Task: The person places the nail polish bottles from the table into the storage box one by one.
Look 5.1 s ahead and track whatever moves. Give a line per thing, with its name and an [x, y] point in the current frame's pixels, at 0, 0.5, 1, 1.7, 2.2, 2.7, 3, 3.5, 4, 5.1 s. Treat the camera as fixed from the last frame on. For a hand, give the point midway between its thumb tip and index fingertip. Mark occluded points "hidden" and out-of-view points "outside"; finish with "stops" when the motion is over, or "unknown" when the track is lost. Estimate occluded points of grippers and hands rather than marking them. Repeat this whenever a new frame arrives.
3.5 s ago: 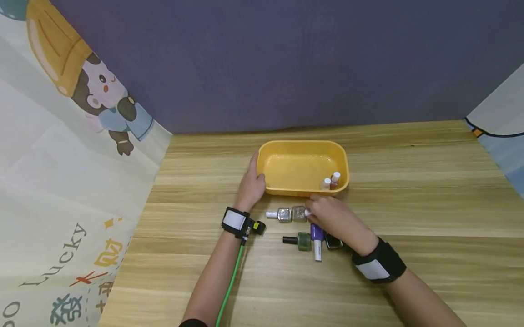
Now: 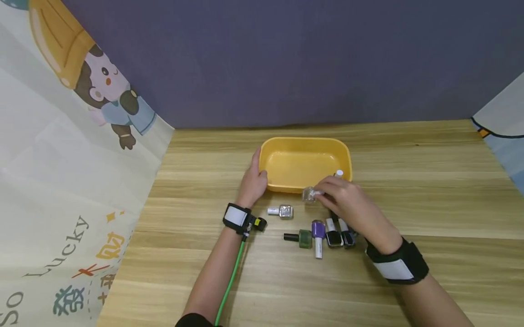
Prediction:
gold glitter nail polish bottle with white cap: [311, 194] [314, 191] [318, 188] [324, 181] [324, 179] [323, 180] [321, 179] stops
right hand: [316, 196] [320, 193] [325, 189] [332, 182] [332, 181] [329, 180] [326, 181] [325, 181] stops

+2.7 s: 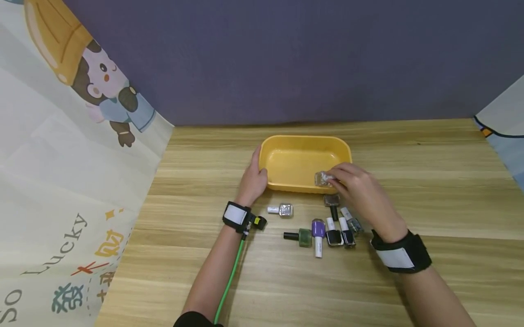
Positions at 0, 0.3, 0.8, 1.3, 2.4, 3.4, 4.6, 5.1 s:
right hand: [330, 180] [326, 180] [325, 180] [324, 180] [322, 182] [322, 182] [303, 193] [295, 201]

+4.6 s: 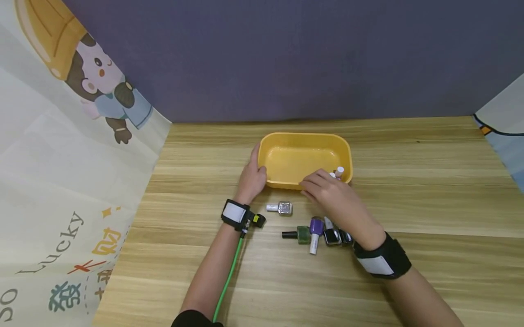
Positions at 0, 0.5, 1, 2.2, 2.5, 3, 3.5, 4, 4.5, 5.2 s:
silver glitter nail polish bottle with white cap: [281, 208] [281, 208] [281, 208] [281, 208] hidden hidden hidden [274, 202] [284, 200] [293, 192]
right hand: [303, 191] [295, 199] [291, 202] [275, 211] [275, 213] [275, 213] [277, 211] [283, 204] [290, 201] [295, 191]

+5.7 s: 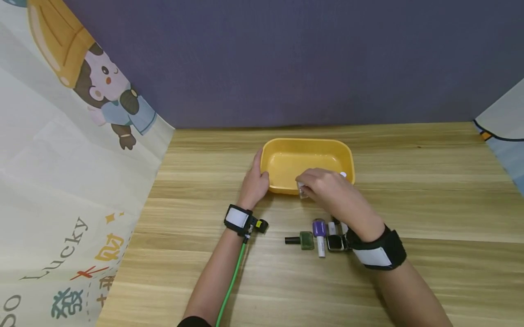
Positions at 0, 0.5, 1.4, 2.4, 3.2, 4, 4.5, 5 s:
silver glitter nail polish bottle with white cap: [302, 190] [311, 182] [316, 179] [315, 181] stops
right hand: [303, 190] [311, 182] [317, 179] [316, 183] [316, 184] [318, 182] [314, 189] [311, 207]

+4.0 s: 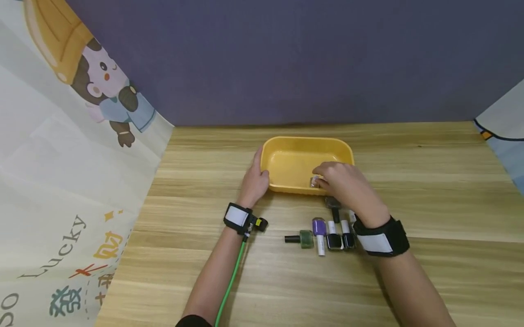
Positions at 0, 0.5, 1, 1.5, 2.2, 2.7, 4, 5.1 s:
green nail polish bottle with black cap: [301, 239] [301, 239] [301, 239] [301, 239] [301, 239] [292, 243] [290, 241] [291, 226]
right hand: [318, 181] [315, 188] [311, 206] [305, 224] [298, 241] [296, 246] [297, 244] [298, 230]

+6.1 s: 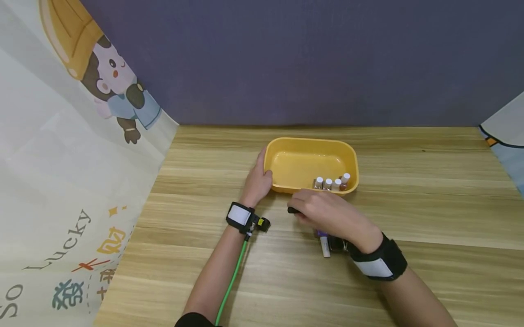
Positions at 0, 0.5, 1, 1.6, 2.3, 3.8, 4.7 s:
green nail polish bottle with black cap: [294, 211] [295, 202] [299, 193] [304, 185] [309, 177] [314, 181] [312, 182]
right hand: [298, 215] [297, 206] [300, 195] [305, 187] [309, 179] [318, 181] [320, 186]

